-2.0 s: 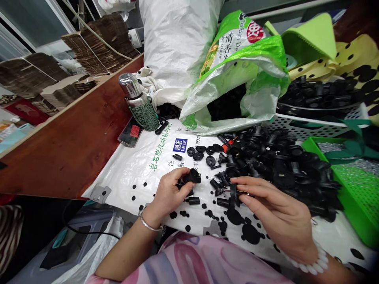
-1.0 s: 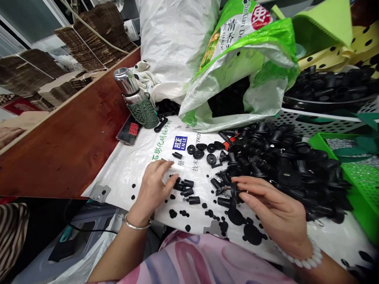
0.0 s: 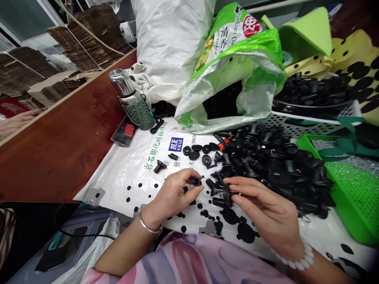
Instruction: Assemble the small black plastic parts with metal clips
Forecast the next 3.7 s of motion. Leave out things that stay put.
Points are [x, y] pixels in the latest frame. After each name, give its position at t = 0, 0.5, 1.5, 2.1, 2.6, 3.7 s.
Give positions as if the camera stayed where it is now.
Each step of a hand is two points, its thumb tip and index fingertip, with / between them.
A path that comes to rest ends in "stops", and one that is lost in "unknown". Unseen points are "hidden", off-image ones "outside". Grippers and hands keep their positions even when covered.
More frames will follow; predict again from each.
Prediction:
black plastic disc with metal pin: [227, 194] [213, 198] [214, 200] [213, 192] [217, 195] [222, 210]
black plastic cylinder: [195, 181] [201, 192] [205, 199] [208, 195] [211, 198] [214, 211]
left hand: [201, 187]/[202, 179] [203, 194]/[206, 188] [212, 206]/[213, 202] [209, 200]/[214, 190] [214, 205]/[218, 195] [213, 216]/[220, 207]
right hand: [235, 196]/[229, 191] [225, 203]/[216, 196] [225, 207]/[211, 190] [214, 194]/[218, 202] [220, 197]/[223, 202] [221, 208]/[231, 227]

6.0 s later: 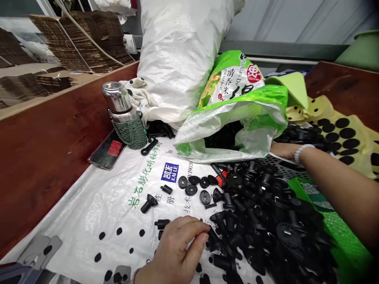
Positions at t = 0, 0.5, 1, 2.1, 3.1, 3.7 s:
left hand: [202, 235]/[212, 230] [204, 237]/[213, 234] [204, 235]/[213, 234] [198, 223]/[204, 217] [182, 203]/[186, 191] [184, 205]/[187, 194]

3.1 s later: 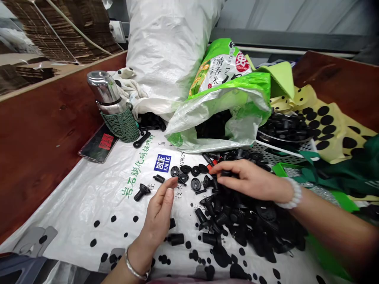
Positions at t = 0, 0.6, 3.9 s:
left hand: [171, 188]/[175, 179] [173, 190]/[177, 181] [178, 192]/[180, 192]
right hand: [218, 179]/[209, 174] [241, 143]/[236, 140] [283, 120]/[287, 124]

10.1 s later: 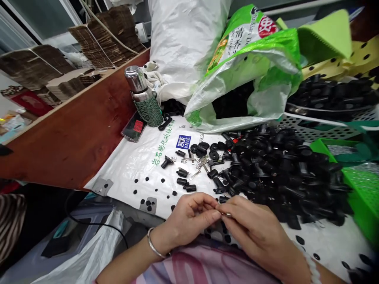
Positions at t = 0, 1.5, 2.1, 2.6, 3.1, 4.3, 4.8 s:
metal pin: [225, 213] [280, 252] [294, 258] [350, 254] outside [289, 256] [291, 254]
black plastic disc: hidden hidden [222, 147] [277, 199] [329, 263] [278, 252] [282, 255]
left hand: [220, 212]/[220, 211] [220, 158]/[213, 153] [220, 154]/[221, 145] [280, 206]/[283, 189] outside/[343, 256] [271, 250]/[283, 253] [269, 248]/[271, 260]
right hand: [226, 215]/[217, 217] [294, 262]/[288, 254] [314, 271]/[307, 263] [370, 271]/[373, 264] outside [295, 259]/[287, 256] [291, 276]/[279, 239]

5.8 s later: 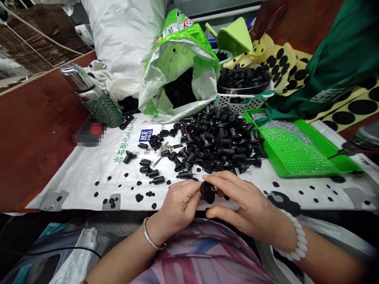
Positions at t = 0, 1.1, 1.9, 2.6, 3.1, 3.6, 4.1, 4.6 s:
metal pin: [213, 190] [214, 183] [206, 193] [204, 198] hidden hidden hidden hidden
black plastic disc: [208, 192] [221, 187] [202, 194] [200, 200] [204, 211] [212, 198] [222, 211] [225, 170]
black plastic cylinder: [158, 180] [157, 180] [184, 190] [192, 197] [195, 211] [203, 198] [210, 206] [213, 169]
left hand: [199, 190]/[205, 196] [159, 184]/[158, 177] [186, 193]/[190, 183] [194, 200]/[199, 190] [197, 216]/[203, 211] [203, 205]/[208, 199] [212, 214]/[215, 212] [208, 182]/[214, 170]
right hand: [209, 206]/[203, 179] [224, 187]/[224, 184] [210, 199]/[206, 191] [208, 206]/[198, 185] [218, 214]/[198, 200] [212, 221]/[205, 186] [222, 228]/[212, 193] [224, 179]/[218, 163]

